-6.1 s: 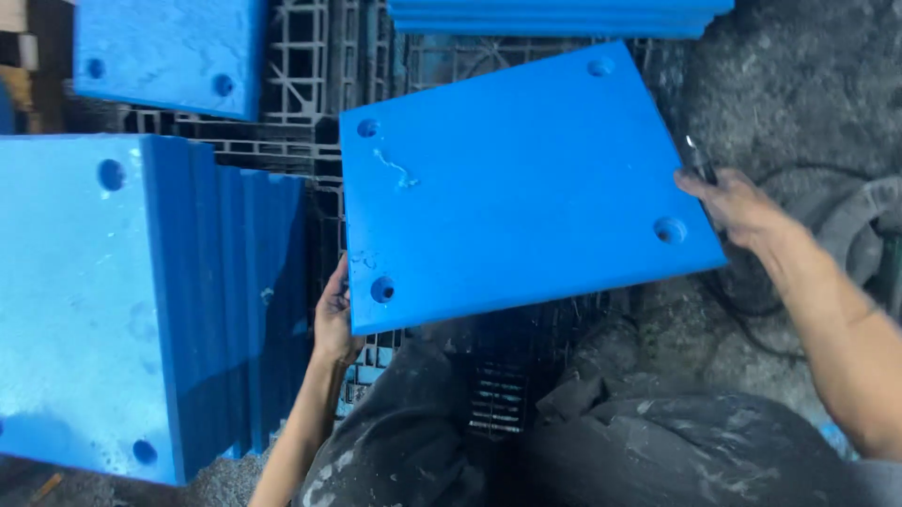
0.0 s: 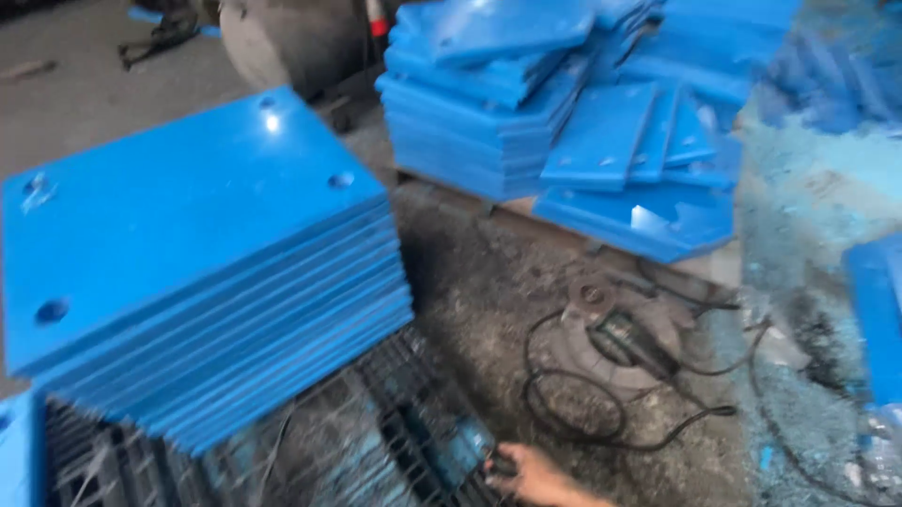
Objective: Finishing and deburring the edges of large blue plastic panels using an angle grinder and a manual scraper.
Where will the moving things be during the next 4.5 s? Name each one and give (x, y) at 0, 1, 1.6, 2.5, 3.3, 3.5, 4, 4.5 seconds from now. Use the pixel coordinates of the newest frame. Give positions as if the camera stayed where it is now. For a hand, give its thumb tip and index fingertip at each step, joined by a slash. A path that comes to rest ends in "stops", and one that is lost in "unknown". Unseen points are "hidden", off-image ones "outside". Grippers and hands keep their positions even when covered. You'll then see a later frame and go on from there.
blue plastic panel with corner holes: hidden outside outside (428, 470) (417, 499) (420, 503) outside outside
black-handled deburring scraper: (500, 465) outside (400, 501) (617, 453) (578, 460) (587, 455) (571, 466) (564, 457)
left hand: (75, 303)/(36, 266) outside outside outside outside outside outside outside
right hand: (489, 482)/(491, 467) outside outside (603, 478)/(614, 464) (591, 467)/(590, 447) (606, 462)/(584, 440) (591, 462)/(577, 448) (596, 452)/(576, 445)

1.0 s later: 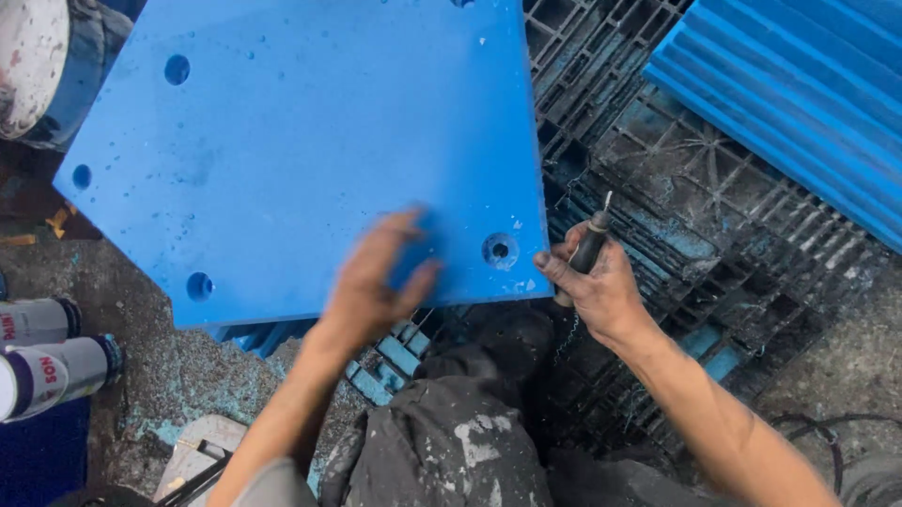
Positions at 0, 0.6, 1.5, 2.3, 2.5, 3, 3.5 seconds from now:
blue plastic panel with corner holes: (317, 148) (456, 221) (692, 341) (664, 339) (661, 343) (650, 347) (644, 353)
black-handled deburring scraper: (585, 253) (712, 367) outside outside outside outside outside
left hand: (436, 268)/(425, 225) (288, 303)/(247, 317) (581, 274)/(552, 270) (595, 379)/(653, 413) (600, 381)/(655, 413) (595, 387)/(650, 414) (598, 394)/(647, 414)
right hand: (539, 256)/(568, 249) (666, 365)/(693, 365) outside outside outside outside outside

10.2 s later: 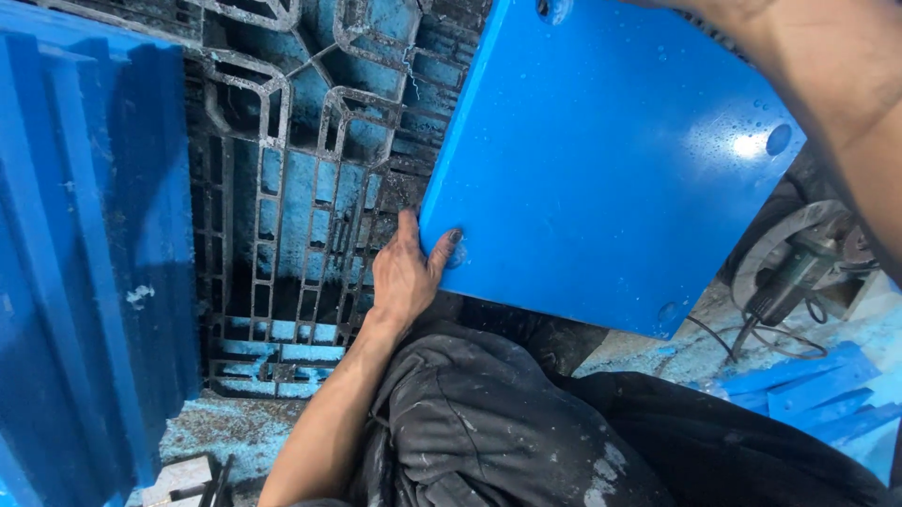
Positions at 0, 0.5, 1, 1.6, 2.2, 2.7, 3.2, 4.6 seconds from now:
blue plastic panel with corner holes: (606, 162) (589, 175) (589, 175) (579, 171) (575, 190) (585, 185) (582, 175) (582, 135)
black-handled deburring scraper: hidden (573, 29) (599, 31) (469, 249) (497, 259) (462, 248) (735, 268) (695, 271)
left hand: (455, 234)/(421, 221) (458, 232)/(423, 216) (450, 231)/(423, 213) (449, 269)/(422, 222) (450, 277)/(426, 226) (454, 281)/(433, 225) (419, 268)/(426, 244) (456, 212)/(422, 188)

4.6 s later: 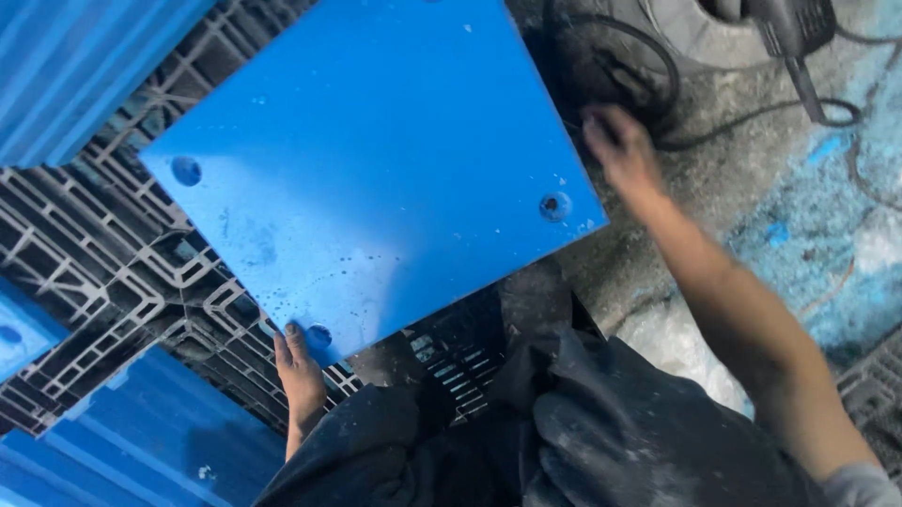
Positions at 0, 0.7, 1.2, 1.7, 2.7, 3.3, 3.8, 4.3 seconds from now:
blue plastic panel with corner holes: (374, 162) (323, 148) (314, 97) (248, 21) (293, 97) (176, 274) (137, 277) (143, 349)
black-handled deburring scraper: (606, 131) (613, 103) (618, 82) stops
teal angle grinder with green disc: (792, 21) (792, 21) (792, 21) (792, 21) (792, 21) (792, 21) (792, 21) outside
left hand: (291, 328)/(291, 317) (116, 369)/(138, 319) (73, 407)/(18, 327) outside (230, 277)/(182, 197) (145, 499)/(41, 478) outside outside
right hand: (587, 129)/(587, 115) outside unknown

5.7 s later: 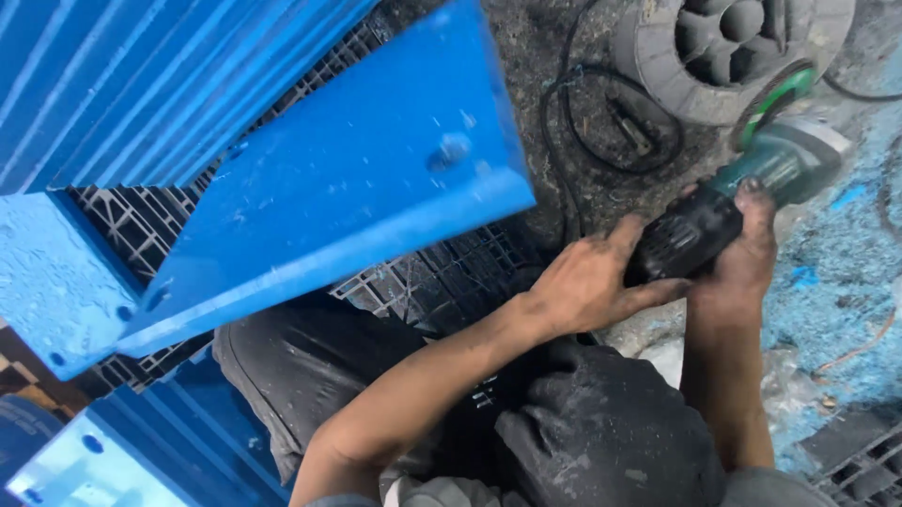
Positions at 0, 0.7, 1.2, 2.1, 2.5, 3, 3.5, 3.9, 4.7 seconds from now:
blue plastic panel with corner holes: (338, 190) (338, 190) (313, 188) (273, 276) (233, 246) (212, 246) (208, 244) (209, 249) (259, 229)
teal angle grinder with green disc: (747, 190) (771, 186) (702, 214) (557, 358) (565, 443) (530, 391) (528, 437) (521, 426) (513, 340)
left hand: (677, 295)/(635, 234) (620, 280)/(594, 270) (468, 85)/(448, 22) (271, 352)/(236, 307) (327, 235)/(293, 195) (329, 227)/(301, 206) (335, 226)/(297, 207) (331, 228)/(299, 205) (348, 242)/(307, 198)
right hand: (752, 190)/(720, 186) (701, 194)/(725, 171) (670, 211)/(698, 188) (570, 306)/(567, 260) (545, 351)/(535, 277) (521, 324)/(503, 256) (526, 350)/(505, 274) (528, 336)/(509, 266) (525, 329)/(511, 258)

